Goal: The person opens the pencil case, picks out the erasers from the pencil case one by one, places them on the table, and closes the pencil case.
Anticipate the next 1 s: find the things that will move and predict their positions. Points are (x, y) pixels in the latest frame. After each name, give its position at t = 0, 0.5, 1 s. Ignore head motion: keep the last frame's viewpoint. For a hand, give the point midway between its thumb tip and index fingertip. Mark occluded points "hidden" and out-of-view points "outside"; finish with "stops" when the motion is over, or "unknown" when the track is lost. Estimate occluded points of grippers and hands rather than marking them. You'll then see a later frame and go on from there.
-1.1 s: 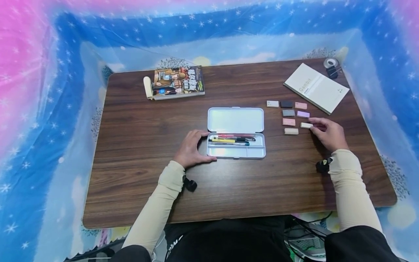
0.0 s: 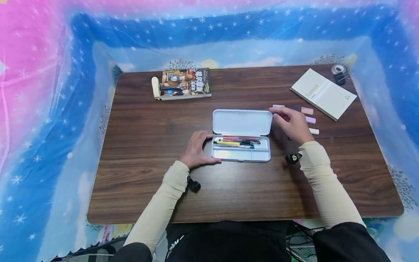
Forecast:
right hand: (265, 114) (267, 141) (264, 151)

